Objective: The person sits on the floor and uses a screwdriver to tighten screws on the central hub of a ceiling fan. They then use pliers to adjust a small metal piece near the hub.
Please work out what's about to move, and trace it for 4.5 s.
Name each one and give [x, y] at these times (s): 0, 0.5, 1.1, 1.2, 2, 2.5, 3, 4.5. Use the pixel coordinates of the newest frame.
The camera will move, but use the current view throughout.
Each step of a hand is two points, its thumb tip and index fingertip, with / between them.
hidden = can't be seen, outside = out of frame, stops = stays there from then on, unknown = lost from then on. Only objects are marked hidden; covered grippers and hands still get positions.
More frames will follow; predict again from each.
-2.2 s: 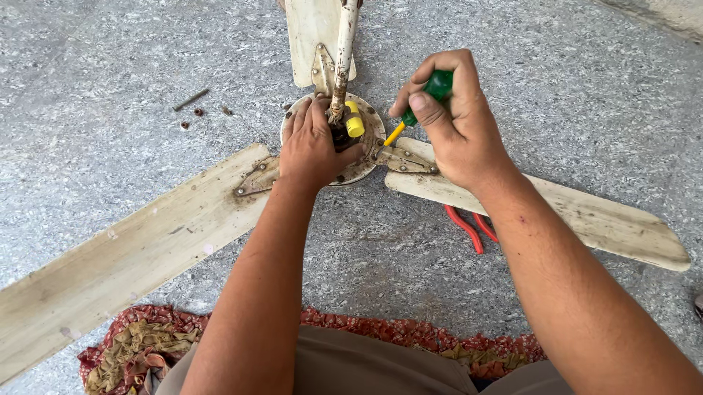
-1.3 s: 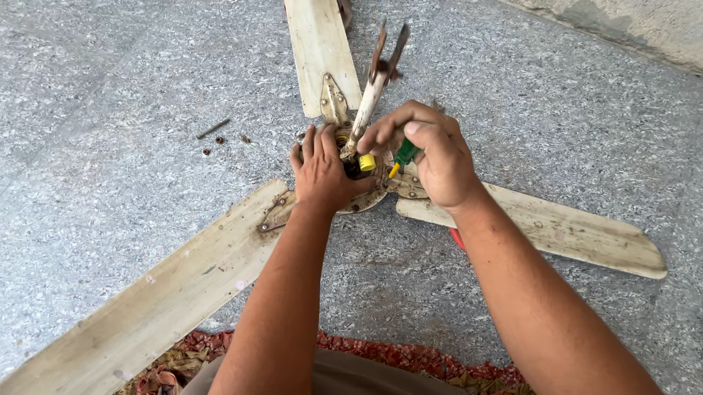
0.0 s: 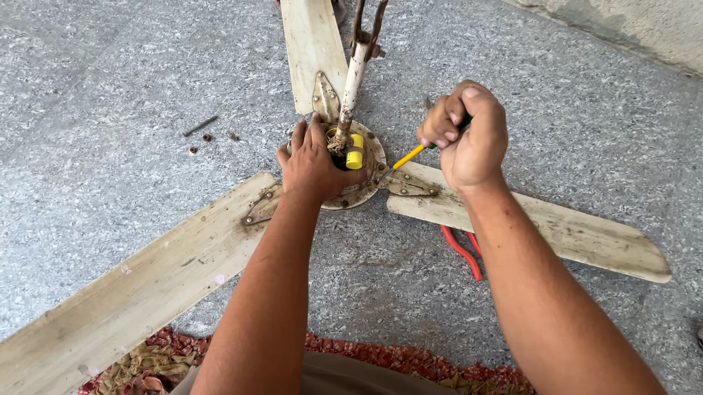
green and yellow screwdriver: [422, 148] [406, 146] [393, 155] [393, 156] [393, 155] [393, 146] [395, 150] [402, 151]
right hand: [471, 94]/[460, 120] [423, 104]/[386, 96] [416, 102]/[423, 135] [417, 102]/[422, 135] [419, 104]/[425, 135] [415, 80]/[424, 113] [426, 96]/[429, 126] [436, 99]/[444, 127]

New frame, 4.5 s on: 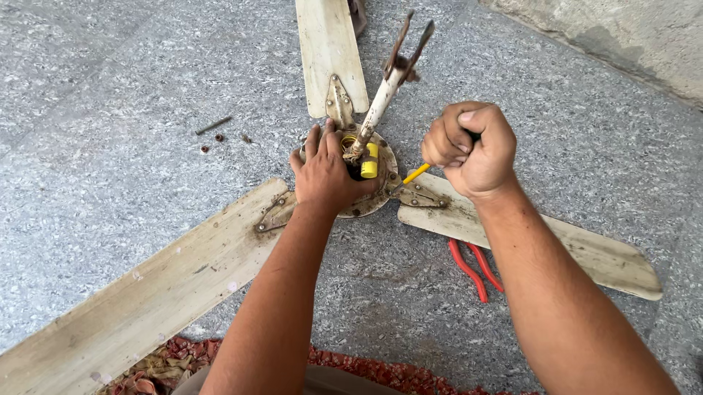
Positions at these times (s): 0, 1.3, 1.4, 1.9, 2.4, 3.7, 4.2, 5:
green and yellow screwdriver: [426, 167] [421, 168] [420, 168] [420, 171] [422, 170] [423, 158] [425, 156] [422, 144]
left hand: [378, 187]/[334, 130] [380, 186]/[336, 129] [379, 188]/[335, 130] [379, 188]/[336, 130] [382, 184]/[335, 128] [379, 183]/[335, 130] [383, 180]/[329, 129] [379, 176]/[317, 127]
right hand: [467, 116]/[472, 146] [462, 120]/[460, 150] [456, 119]/[457, 149] [460, 120]/[457, 150] [466, 121]/[461, 152] [463, 99]/[464, 130] [471, 100]/[472, 132] [461, 75]/[466, 113]

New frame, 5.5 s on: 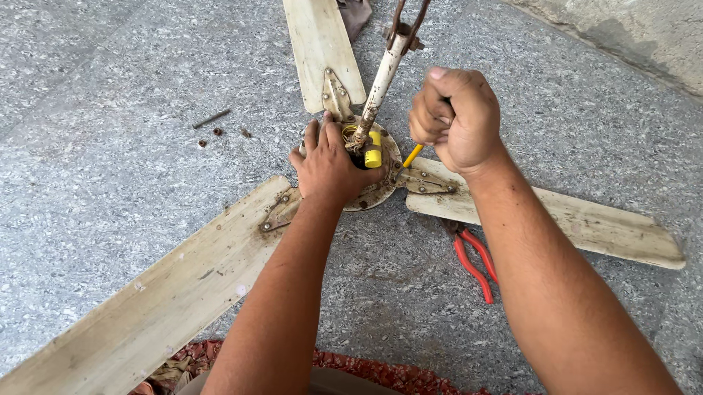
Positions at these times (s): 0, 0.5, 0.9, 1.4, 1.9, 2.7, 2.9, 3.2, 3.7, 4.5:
green and yellow screwdriver: [418, 148] [421, 147] [432, 147] [432, 148] [434, 151] [443, 150] [435, 155] [431, 157] [441, 158] [439, 159]
right hand: [441, 72]/[453, 118] [445, 70]/[450, 117] [470, 68]/[468, 116] [465, 69]/[462, 119] [466, 76]/[463, 122] [491, 79]/[482, 122] [469, 93]/[471, 135] [460, 97]/[468, 138] [491, 103]/[483, 142] [488, 106]/[474, 143]

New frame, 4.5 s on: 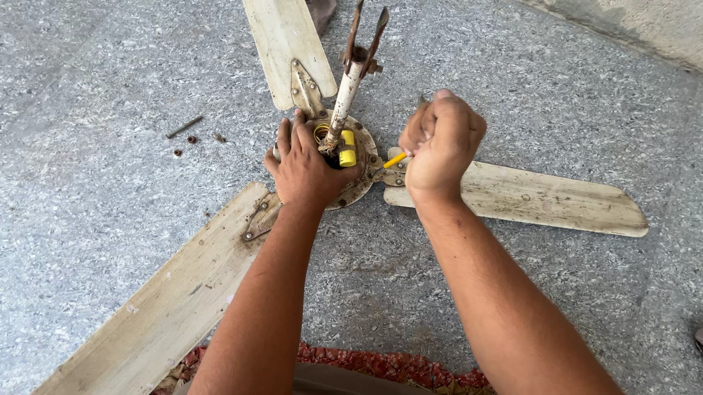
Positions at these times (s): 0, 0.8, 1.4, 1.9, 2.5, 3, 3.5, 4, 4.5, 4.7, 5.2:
green and yellow screwdriver: [403, 156] [398, 150] [388, 159] [392, 155] [401, 155] [413, 169] [420, 187] [426, 204] [411, 221] [425, 235] [418, 249]
left hand: [361, 173]/[302, 120] [360, 167]/[301, 122] [361, 172]/[300, 121] [362, 170]/[299, 123] [364, 173]/[299, 126] [357, 184]/[305, 130] [335, 193]/[309, 151] [338, 219]/[311, 174] [366, 235]/[334, 184] [366, 248]/[349, 203] [359, 256]/[347, 222]
right hand: [445, 99]/[436, 137] [430, 97]/[443, 133] [412, 100]/[413, 141] [426, 97]/[416, 136] [424, 99]/[421, 137] [437, 120]/[423, 144] [447, 147]/[444, 165] [447, 190]/[441, 189] [445, 219]/[430, 212] [453, 232]/[441, 225] [440, 250]/[433, 237]

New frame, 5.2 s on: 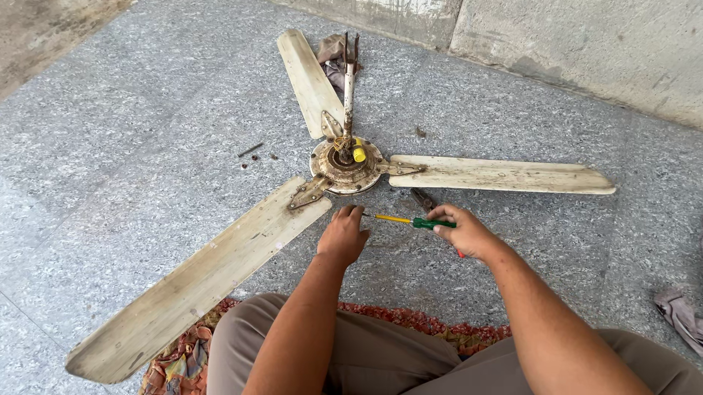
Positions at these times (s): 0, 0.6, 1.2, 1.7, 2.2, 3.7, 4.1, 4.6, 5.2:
cream three-blade ceiling fan: [346, 165] [346, 165] [346, 165] [346, 165] [346, 165] [349, 163] [351, 159] [368, 149] [373, 154]
green and yellow screwdriver: [414, 222] [407, 219] [405, 219] [400, 217] [404, 203] stops
left hand: [368, 233]/[360, 207] [369, 240]/[358, 207] [372, 239]/[358, 207] [382, 232]/[366, 199] [380, 216]/[360, 186] [355, 185]/[350, 191] [357, 181]/[347, 183] [374, 177]/[368, 173] [377, 182]/[371, 181]
right hand: [434, 229]/[428, 221] [427, 231]/[427, 221] [426, 232]/[425, 223] [411, 225]/[411, 211] [384, 214]/[384, 197] [369, 178]/[374, 177] [372, 176]/[374, 171] [392, 169]/[396, 162] [395, 176]/[399, 173]

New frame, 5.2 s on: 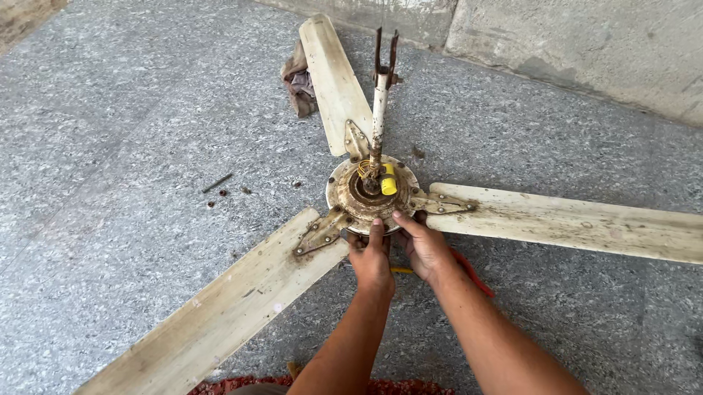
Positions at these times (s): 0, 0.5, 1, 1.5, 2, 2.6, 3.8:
cream three-blade ceiling fan: [372, 193] [369, 194] [367, 188] [363, 189] [362, 196] [364, 196] [357, 200]
green and yellow screwdriver: [412, 272] [412, 272] [412, 272] [454, 285] [486, 295] [471, 297] [413, 301]
red-handled pliers: [468, 270] [468, 270] [463, 272] [476, 264] [474, 277] [461, 305] [413, 312]
left hand: [378, 222]/[369, 219] [371, 223]/[357, 228] [366, 215]/[359, 210] [365, 215]/[356, 212] [363, 220]/[354, 215] [358, 231]/[357, 229] [391, 297]/[382, 266]
right hand: [397, 215]/[399, 208] [391, 229]/[397, 210] [382, 264]/[390, 225] [420, 260]/[424, 234] [410, 274]/[408, 253] [398, 294]/[398, 260] [416, 312]/[412, 271]

